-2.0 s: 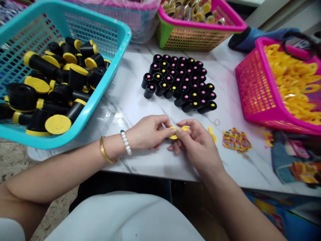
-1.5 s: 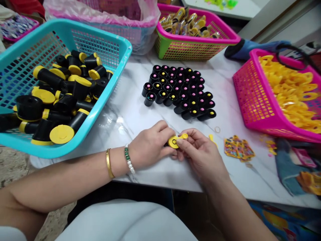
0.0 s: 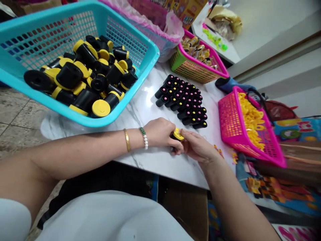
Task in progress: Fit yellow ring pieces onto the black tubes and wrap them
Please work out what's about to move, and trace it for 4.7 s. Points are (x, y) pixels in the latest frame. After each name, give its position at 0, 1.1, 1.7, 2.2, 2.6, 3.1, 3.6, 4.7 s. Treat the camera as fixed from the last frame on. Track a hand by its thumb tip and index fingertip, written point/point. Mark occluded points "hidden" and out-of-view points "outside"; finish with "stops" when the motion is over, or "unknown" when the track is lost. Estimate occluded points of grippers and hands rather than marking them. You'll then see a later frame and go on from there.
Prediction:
black tube: (161, 101) (161, 101) (162, 99) (159, 121) (162, 134) (164, 134) (163, 135) (164, 131)
yellow ring piece: (203, 145) (203, 145) (200, 143) (196, 142) (179, 130) stops
left hand: (182, 147)/(170, 138) (177, 141)/(176, 136) (179, 114)/(176, 97) (168, 123)/(169, 116) (173, 138)/(170, 133) (173, 138)/(172, 137) (173, 138)/(168, 135) (176, 140)/(175, 133)
right hand: (179, 130)/(174, 138) (188, 141)/(184, 145) (199, 143)/(198, 145) (197, 139)/(193, 138) (180, 127)/(182, 130) (179, 124)/(181, 130) (179, 124)/(181, 130) (182, 125)/(181, 128)

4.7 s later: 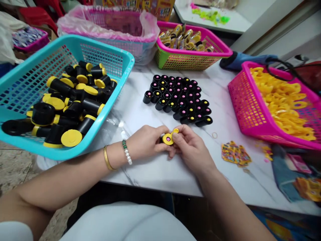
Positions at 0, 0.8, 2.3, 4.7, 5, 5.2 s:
black tube: (162, 139) (163, 142) (57, 135) hidden hidden hidden
yellow ring piece: (169, 139) (168, 141) (54, 135) hidden hidden hidden
left hand: (171, 150)/(169, 141) (175, 153)/(169, 139) (82, 141)/(81, 127) (178, 150)/(172, 136) (170, 143)/(173, 136) (170, 143)/(172, 138)
right hand: (170, 133)/(173, 136) (178, 131)/(176, 139) (195, 175)/(191, 175) unknown

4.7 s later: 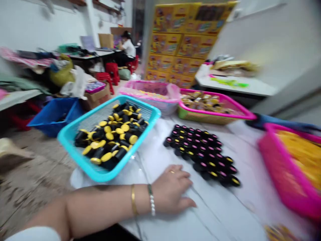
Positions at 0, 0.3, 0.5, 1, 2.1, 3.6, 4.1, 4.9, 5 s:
handful of yellow ring pieces: hidden hidden hidden outside (233, 214) (239, 226) stops
black tube: (168, 142) (168, 142) (168, 142) (168, 142) (168, 142) (170, 167) (167, 211) stops
yellow ring piece: hidden hidden hidden hidden hidden outside (178, 221) (175, 217) (173, 216)
left hand: (199, 211)/(192, 189) (190, 198)/(194, 190) (190, 197)/(193, 192) (189, 191)/(192, 188) (192, 185)/(193, 179) (170, 175)/(174, 165) (174, 227)/(174, 213) (175, 213)/(175, 222) (178, 226)/(175, 212)

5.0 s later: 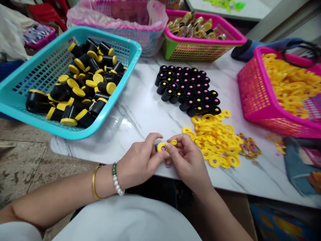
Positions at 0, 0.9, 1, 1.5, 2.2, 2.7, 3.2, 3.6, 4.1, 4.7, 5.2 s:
black tube: (157, 144) (158, 149) (157, 150) (158, 149) (156, 148) (55, 106) hidden hidden hidden hidden hidden
yellow ring piece: (163, 147) (163, 147) (162, 148) (162, 146) (160, 145) (64, 95) hidden hidden hidden hidden hidden
black tube: hidden hidden hidden hidden hidden (198, 108) (181, 127) (159, 143) (152, 141) (151, 144) (147, 143)
yellow ring piece: hidden hidden hidden hidden hidden hidden hidden (189, 134) (163, 146) (155, 143) (155, 142)
left hand: (168, 152)/(165, 144) (165, 154)/(163, 156) (168, 155)/(164, 154) (168, 153)/(158, 145) (164, 155)/(165, 142) (85, 105)/(60, 84) (160, 153)/(163, 128) (156, 146)/(158, 142) (156, 146)/(156, 138) (157, 149)/(154, 144) (158, 149)/(158, 150)
right hand: (164, 141)/(169, 144) (156, 147)/(159, 143) (156, 146)/(157, 142) (156, 153)/(157, 143) (160, 144)/(157, 139) (196, 109)/(198, 108) (183, 129)/(187, 134) (188, 140)/(190, 132) (166, 145)/(158, 137) (154, 143)/(154, 137) (154, 144)/(156, 138)

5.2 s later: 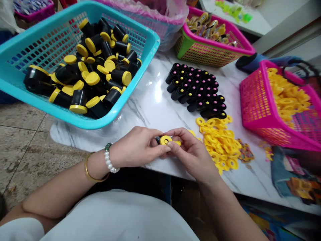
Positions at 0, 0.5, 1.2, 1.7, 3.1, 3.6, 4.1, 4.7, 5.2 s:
black tube: (157, 141) (159, 137) (159, 141) (159, 140) (162, 141) (164, 151) (159, 143) (73, 57) (78, 83)
yellow ring piece: (167, 141) (166, 140) (166, 142) (167, 141) (169, 143) (167, 144) (166, 146) (83, 42) (85, 75)
black tube: hidden hidden hidden hidden hidden hidden hidden (207, 105) (180, 120)
left hand: (170, 148)/(168, 148) (167, 151)/(166, 137) (168, 150)/(167, 141) (167, 149)/(163, 141) (172, 140)/(164, 145) (171, 138)/(169, 153) (158, 147)/(160, 145) (95, 66)/(93, 18) (95, 82)/(82, 64)
right hand: (167, 142)/(167, 137) (173, 140)/(169, 139) (165, 139)/(168, 139) (164, 144)/(168, 131) (163, 147)/(166, 141) (169, 138)/(169, 140) (162, 148)/(164, 147) (198, 104)/(203, 100) (182, 121)/(180, 109)

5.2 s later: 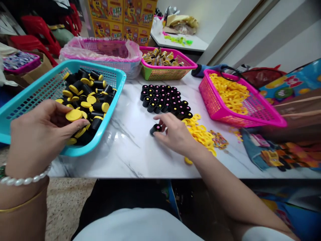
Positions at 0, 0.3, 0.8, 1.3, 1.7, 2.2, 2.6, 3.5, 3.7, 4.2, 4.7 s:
black tube: (156, 129) (153, 132) (153, 133) (145, 144) (141, 148) (144, 148) (144, 149) (141, 148) (144, 148) (139, 150) hidden
yellow ring piece: (170, 138) (170, 138) (163, 140) (155, 144) (145, 148) (146, 148) (144, 147) (147, 146) (148, 146) (144, 147) hidden
left hand: (83, 118)/(71, 108) (84, 117)/(71, 110) (162, 146)/(152, 124) (152, 154)/(148, 134) (148, 153)/(146, 147) (148, 153)/(145, 150) (146, 153)/(145, 152) (150, 152)/(148, 149) (149, 152)/(146, 150) (146, 152)/(144, 150) (104, 125)/(89, 100)
right hand: (158, 130)/(154, 121) (157, 138)/(157, 124) (167, 140)/(168, 137) unknown

